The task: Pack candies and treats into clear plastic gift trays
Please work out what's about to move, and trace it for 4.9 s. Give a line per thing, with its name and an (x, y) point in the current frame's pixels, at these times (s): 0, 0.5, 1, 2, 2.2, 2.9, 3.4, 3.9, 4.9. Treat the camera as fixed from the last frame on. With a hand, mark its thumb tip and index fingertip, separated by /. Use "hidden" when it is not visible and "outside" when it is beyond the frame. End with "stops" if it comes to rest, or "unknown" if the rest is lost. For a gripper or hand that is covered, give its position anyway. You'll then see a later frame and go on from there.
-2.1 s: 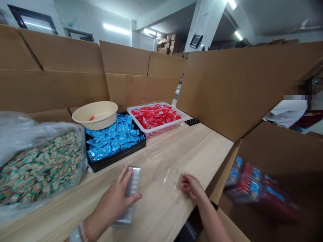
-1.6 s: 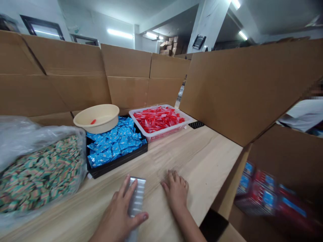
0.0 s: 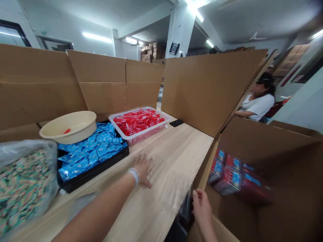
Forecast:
stack of clear plastic trays: (81, 207) (81, 207) (81, 207) (81, 207) (81, 207) outside outside outside outside
clear plastic tray: (151, 165) (157, 160) (149, 161) stops
clear plastic tray: (177, 192) (174, 176) (171, 182) stops
clear plastic tray: hidden hidden hidden hidden hidden outside (109, 189) (103, 190) (103, 190)
clear plastic tray: hidden hidden hidden hidden hidden hidden hidden outside (106, 227)
left hand: (149, 192)/(152, 160) (149, 175)/(154, 158) (96, 166)/(97, 165) (63, 188)/(66, 182) (61, 185)/(63, 180) (89, 237)/(86, 205) outside/(69, 215) outside/(82, 213) outside/(68, 229)
right hand: (190, 191)/(191, 192) (169, 184)/(176, 177) (114, 180)/(112, 170) (97, 170)/(98, 165) (95, 169)/(96, 165) (82, 217)/(91, 218) (129, 183)/(134, 186) (76, 231)/(85, 232) outside

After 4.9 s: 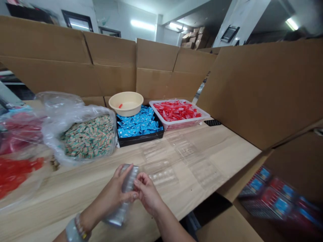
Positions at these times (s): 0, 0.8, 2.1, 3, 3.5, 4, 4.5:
stack of clear plastic trays: (123, 197) (94, 181) hidden (89, 203) (75, 211) (79, 210) (70, 222)
clear plastic tray: (160, 173) (168, 175) (178, 172) stops
clear plastic tray: (129, 194) (186, 210) (189, 190) stops
clear plastic tray: hidden hidden hidden (98, 197) (113, 198) (133, 162) (133, 162)
left hand: (136, 193)/(132, 166) (158, 189)/(163, 176) unknown
right hand: (136, 181)/(138, 182) (208, 218)/(207, 225) (108, 179)/(108, 178) (102, 177)/(105, 184) (119, 174)/(122, 180) unknown

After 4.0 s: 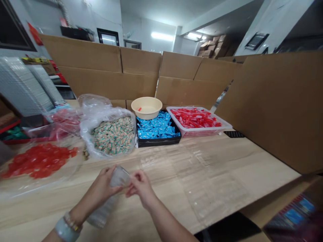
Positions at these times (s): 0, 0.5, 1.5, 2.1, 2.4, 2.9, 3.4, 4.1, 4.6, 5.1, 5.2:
stack of clear plastic trays: (110, 197) (104, 204) (106, 209) (108, 222) (100, 224) (82, 237) outside outside hidden hidden hidden
clear plastic tray: hidden (113, 200) (160, 183) stops
clear plastic tray: hidden hidden (120, 198) (174, 219) (168, 208) (175, 208) stops
clear plastic tray: hidden hidden hidden hidden hidden (101, 224) (123, 175) (112, 184) (112, 184) (112, 184) (116, 180)
left hand: (120, 186)/(118, 166) (114, 189)/(111, 170) (119, 195)/(114, 173) (123, 204)/(120, 174) (115, 213)/(115, 184) (103, 221)/(106, 197) unknown

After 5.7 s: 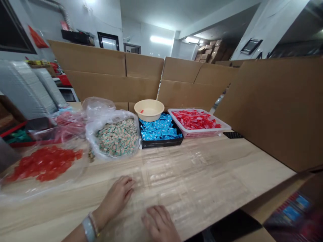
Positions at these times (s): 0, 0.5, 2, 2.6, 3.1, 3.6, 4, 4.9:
clear plastic tray: (163, 176) (168, 171) hidden hidden hidden hidden hidden hidden
bunch of red candy sticks: hidden hidden (188, 120) (187, 111) (189, 118) (191, 119) (196, 117) (197, 148)
bunch of red candy sticks: hidden hidden (202, 121) (213, 112) (204, 117) (206, 122) (228, 115) (221, 154)
left hand: (134, 187)/(139, 183) (168, 168)/(165, 157) (194, 125)/(192, 120) (193, 111)/(193, 112) (193, 119)/(191, 118) (193, 121)/(194, 119) (197, 118)/(197, 116) (197, 152)/(195, 152)
right hand: (144, 241)/(144, 216) (173, 193)/(168, 183) (199, 123)/(199, 120) (210, 110)/(211, 108) (202, 118)/(203, 117) (202, 120)/(203, 121) (223, 115)/(222, 115) (223, 152)/(219, 152)

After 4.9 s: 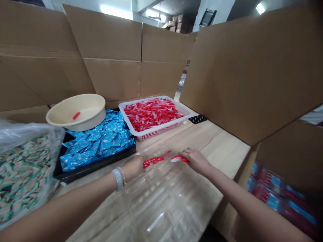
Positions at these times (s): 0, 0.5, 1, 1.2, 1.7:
bunch of red candy sticks: (149, 162) (147, 178) (153, 206) (155, 218) outside
bunch of red candy sticks: (181, 159) (190, 178) (217, 195) (227, 218) (225, 219)
red candy stick: hidden (154, 174) (136, 178) stops
left hand: (148, 169)/(147, 169) (155, 186)/(161, 177) unknown
right hand: (183, 157)/(179, 157) (187, 178)/(183, 178) (217, 195)/(203, 182) (230, 213)/(215, 197) (215, 219)/(204, 207)

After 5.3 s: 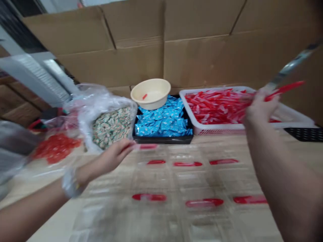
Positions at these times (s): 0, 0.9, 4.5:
left hand: (140, 147)/(143, 148) outside unknown

